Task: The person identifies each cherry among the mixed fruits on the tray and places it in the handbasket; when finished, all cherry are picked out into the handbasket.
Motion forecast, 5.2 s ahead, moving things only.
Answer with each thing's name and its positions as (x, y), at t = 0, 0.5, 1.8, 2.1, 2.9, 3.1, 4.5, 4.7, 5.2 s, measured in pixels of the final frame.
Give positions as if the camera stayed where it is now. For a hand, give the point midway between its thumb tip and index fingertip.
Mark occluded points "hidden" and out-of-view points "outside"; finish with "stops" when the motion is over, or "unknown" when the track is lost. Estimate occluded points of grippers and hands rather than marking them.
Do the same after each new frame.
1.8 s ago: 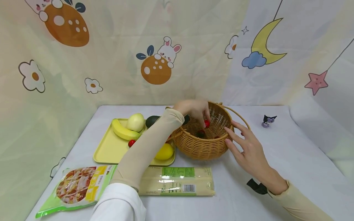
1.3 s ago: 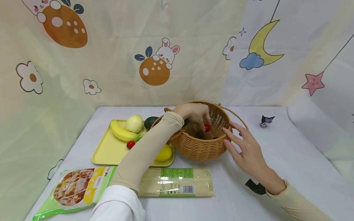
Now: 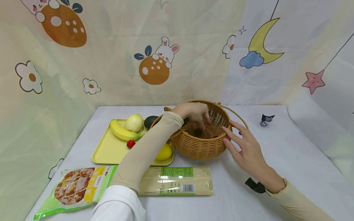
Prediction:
small red cherry: (131, 144) (131, 144) (131, 144) (131, 144) (131, 144) (131, 146) (135, 144) (136, 142) (145, 129)
left hand: (210, 128) (215, 121) (156, 130) (135, 143) (131, 146) (132, 148) (136, 147) (137, 144) (146, 131)

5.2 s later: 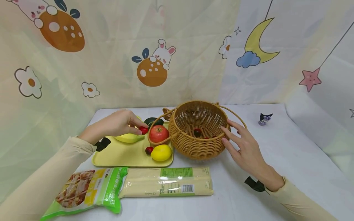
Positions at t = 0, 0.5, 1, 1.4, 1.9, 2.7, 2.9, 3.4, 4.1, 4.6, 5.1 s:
small red cherry: (143, 130) (166, 116) (197, 112) (207, 116) (209, 122) (210, 132) stops
left hand: (145, 133) (168, 117) (199, 114) (210, 118) (213, 124) (214, 124) (213, 124) (213, 124) (212, 109) (175, 107) (142, 132)

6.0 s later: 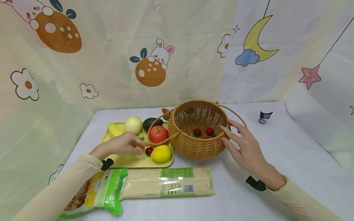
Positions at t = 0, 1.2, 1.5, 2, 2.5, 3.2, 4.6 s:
small dark red cherry: (149, 151) (149, 152) (149, 151) (149, 151) (143, 149) (140, 127) (208, 114)
left hand: (146, 151) (150, 154) (151, 154) (150, 153) (145, 151) (141, 129) (210, 115)

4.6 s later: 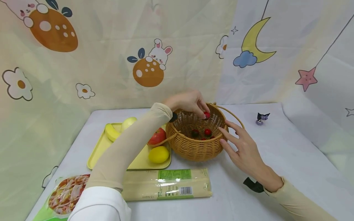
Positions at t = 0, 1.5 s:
small dark red cherry: (206, 115) (203, 134)
left hand: (209, 117) (213, 125)

